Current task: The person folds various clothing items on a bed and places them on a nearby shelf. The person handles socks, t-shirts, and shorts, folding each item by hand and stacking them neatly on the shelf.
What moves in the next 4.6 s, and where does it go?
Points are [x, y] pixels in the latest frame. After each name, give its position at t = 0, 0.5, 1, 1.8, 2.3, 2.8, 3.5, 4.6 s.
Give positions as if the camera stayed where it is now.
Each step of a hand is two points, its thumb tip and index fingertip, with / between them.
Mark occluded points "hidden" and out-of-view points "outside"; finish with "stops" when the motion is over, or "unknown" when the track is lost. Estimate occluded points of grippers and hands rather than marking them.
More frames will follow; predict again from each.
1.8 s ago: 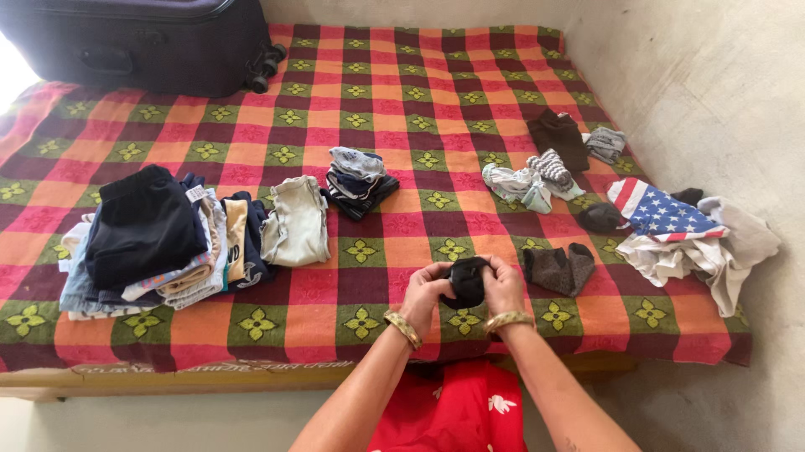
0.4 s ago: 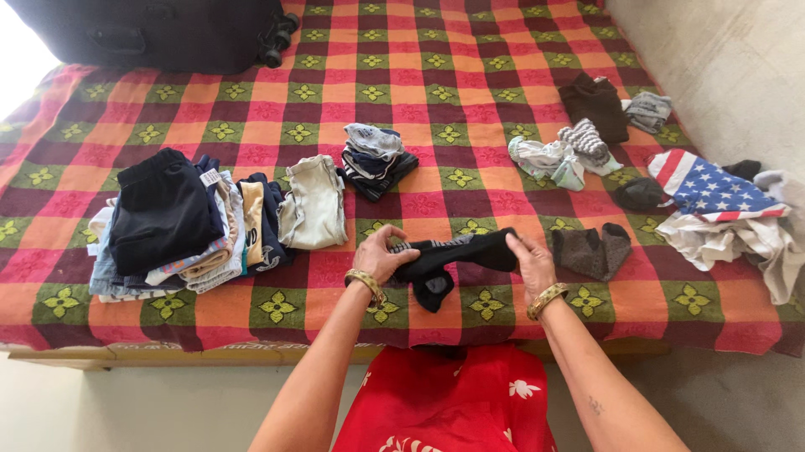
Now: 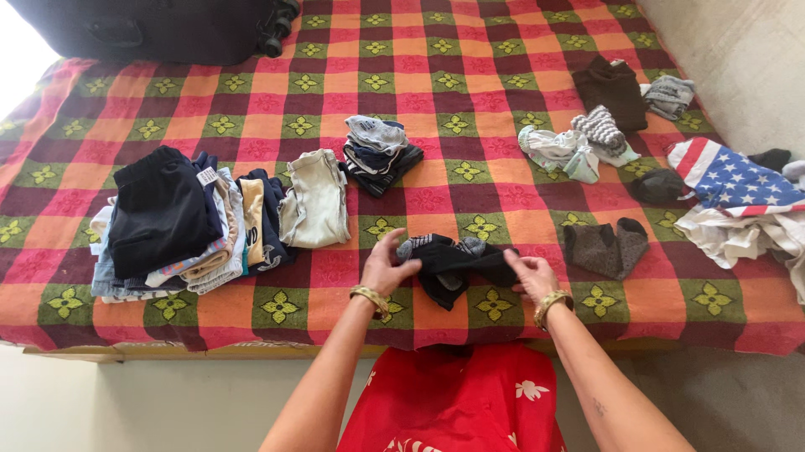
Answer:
black sock with grey toe and heel: [463, 259] [477, 214] [444, 218] [452, 204] [452, 204] [452, 204] [458, 216] [468, 242]
black sock with grey toe and heel: [443, 288] [443, 288] [443, 288] [458, 272] [461, 279] [443, 231] [463, 234] [468, 246]
left hand: [418, 265]/[401, 230] [411, 202]/[410, 192] [401, 225]/[386, 215] [400, 232]/[401, 240] [415, 255]/[408, 249] [385, 219]/[400, 221] [489, 250]/[473, 221] [419, 248]/[411, 235]
right hand: [509, 258]/[522, 265] [531, 195]/[526, 201] [491, 220]/[505, 212] [482, 255]/[477, 252] [495, 291]/[489, 274] [504, 240]/[475, 222] [486, 203]/[482, 211] [501, 249]/[495, 240]

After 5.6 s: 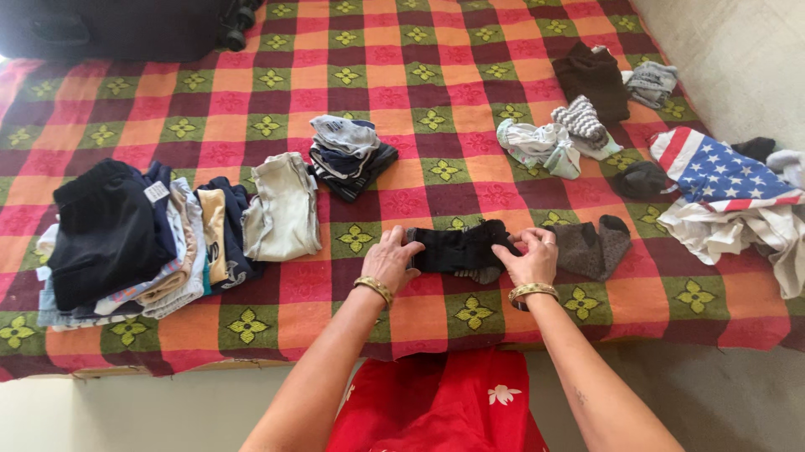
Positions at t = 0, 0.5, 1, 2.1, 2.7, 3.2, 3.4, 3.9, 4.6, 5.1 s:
black sock with grey toe and heel: [458, 251] [471, 245] [461, 250] [411, 239] [408, 202] [413, 209] [423, 222] [379, 105] [324, 59] [324, 77]
black sock with grey toe and heel: [458, 251] [468, 257] [460, 253] [418, 238] [418, 222] [419, 236] [426, 244] [388, 150] [349, 115] [345, 123]
left hand: [416, 273]/[422, 247] [428, 269]/[426, 242] [505, 264]/[500, 257] [418, 251]/[407, 222] [404, 241]/[396, 212] [408, 243]/[376, 216] [418, 251]/[394, 238] [392, 157]/[357, 154] [338, 117]/[339, 113] [338, 119]/[320, 114]
right hand: [496, 245]/[514, 241] [492, 255]/[508, 252] [538, 230]/[515, 247] [416, 268]/[417, 234] [411, 257]/[410, 222] [434, 260]/[445, 214] [445, 262]/[453, 246] [395, 153]/[396, 151] [350, 97]/[353, 114] [340, 132]/[385, 115]

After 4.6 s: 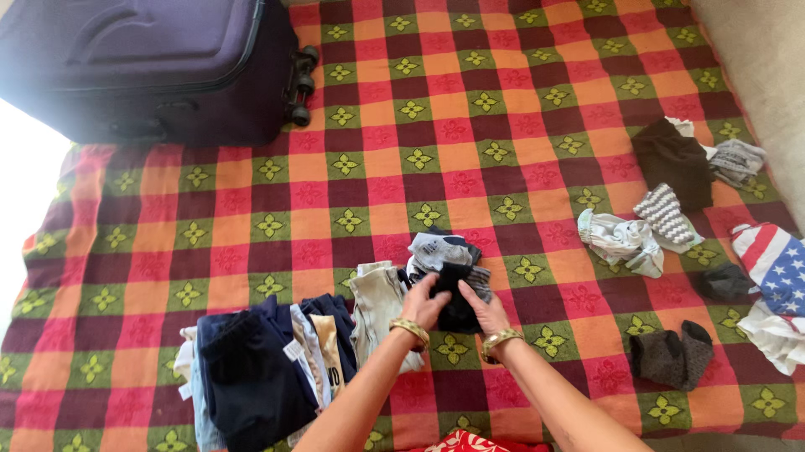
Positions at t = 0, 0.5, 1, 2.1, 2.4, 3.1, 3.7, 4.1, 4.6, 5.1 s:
black sock with grey toe and heel: [458, 291] [441, 272] [440, 279] [499, 300] [512, 309] [529, 331] [523, 338] [565, 367] outside outside
black sock with grey toe and heel: [458, 291] [441, 272] [440, 279] [499, 300] [512, 309] [529, 331] [523, 338] [565, 367] outside outside
stack of folded grey and navy socks: [440, 254] [446, 268] [441, 270] [489, 318] [500, 326] [521, 345] [516, 353] [539, 381] outside outside
folded dark grey striped garments: [441, 286] [441, 286] [441, 286] [443, 271] [440, 274] [429, 268] [440, 277] [495, 305] outside outside
left hand: [449, 295]/[444, 281] [438, 275]/[414, 258] [435, 286]/[417, 260] [434, 269]/[425, 248] [440, 264]/[434, 248] [425, 255]/[418, 242] [442, 275]/[438, 257] [484, 293]/[501, 288] outside outside
right hand: [463, 284]/[458, 284] [439, 285]/[475, 256] [439, 294]/[467, 269] [502, 310]/[509, 299] [514, 318]/[522, 314] [529, 338]/[538, 327] [523, 346]/[538, 335] [570, 382]/[562, 362] outside outside

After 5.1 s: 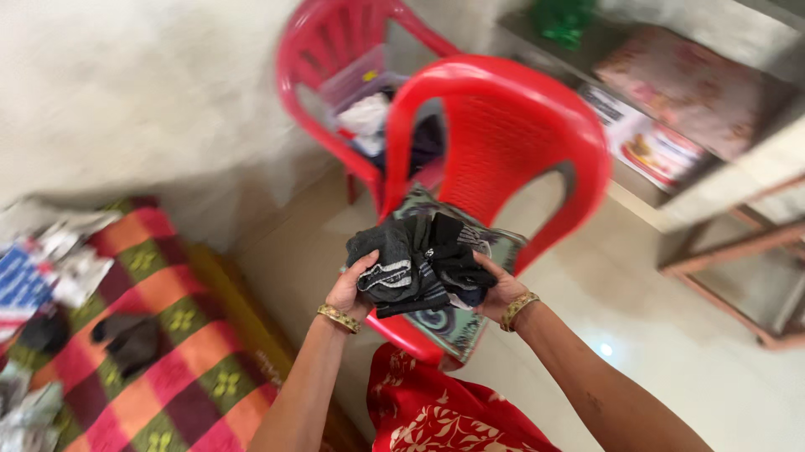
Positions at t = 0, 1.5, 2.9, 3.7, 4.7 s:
black sock with grey toe and heel: [460, 254] [776, 162] outside outside outside
black sock with grey toe and heel: [460, 254] [776, 162] outside outside outside
stack of folded grey and navy socks: [463, 281] [764, 190] outside outside outside
folded dark grey striped garments: [395, 265] [724, 131] outside [771, 1] outside
left hand: [373, 253]/[388, 248] [722, 112]/[719, 112] outside outside [733, 4]/outside
right hand: [476, 254]/[454, 258] [801, 173]/[767, 172] outside outside outside

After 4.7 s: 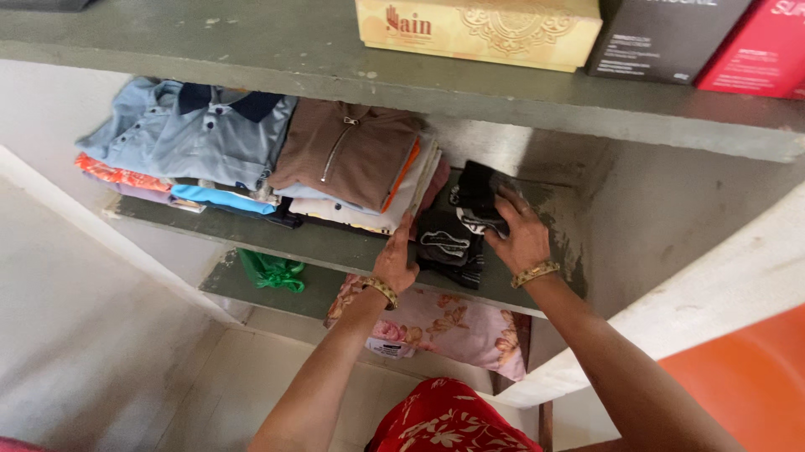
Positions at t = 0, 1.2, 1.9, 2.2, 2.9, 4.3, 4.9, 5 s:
black sock with grey toe and heel: [484, 195] [444, 187] [446, 205] [449, 209] [448, 186] [480, 196] [480, 196] hidden
black sock with grey toe and heel: [484, 195] [444, 187] [446, 205] [449, 209] [448, 186] [480, 196] [480, 196] hidden
stack of folded grey and navy socks: [479, 216] [445, 204] [448, 224] [449, 228] hidden [498, 222] stops
left hand: [414, 265]/[407, 211] [409, 237]/[412, 211] [432, 230]/[440, 195] [430, 223]/[442, 206] [447, 205]/[443, 181] [441, 320]/[432, 278] [402, 439]/[369, 404] outside
right hand: [489, 230]/[493, 196] [453, 231]/[454, 193] [451, 246]/[449, 205] [452, 244]/[454, 209] [454, 213]/[456, 189] [452, 323]/[443, 276] [414, 443]/[383, 395] outside/[360, 446]

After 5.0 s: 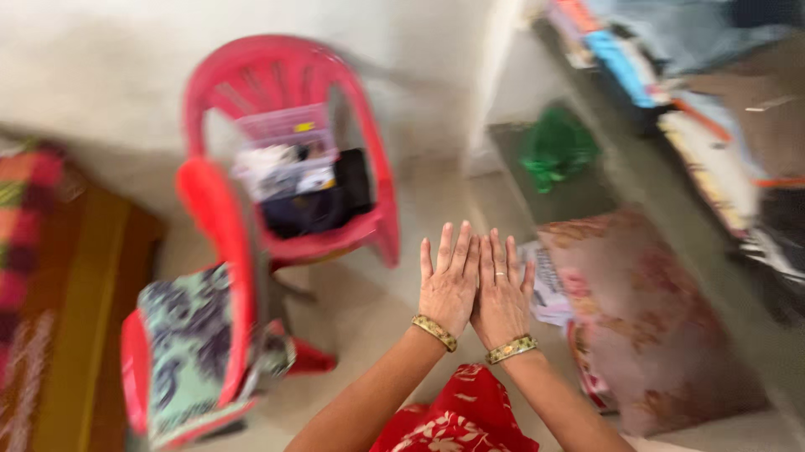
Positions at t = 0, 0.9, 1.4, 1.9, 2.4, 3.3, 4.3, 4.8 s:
left hand: [470, 275]/[473, 235] outside outside outside outside outside outside outside
right hand: [474, 288]/[487, 238] outside outside outside outside outside outside outside

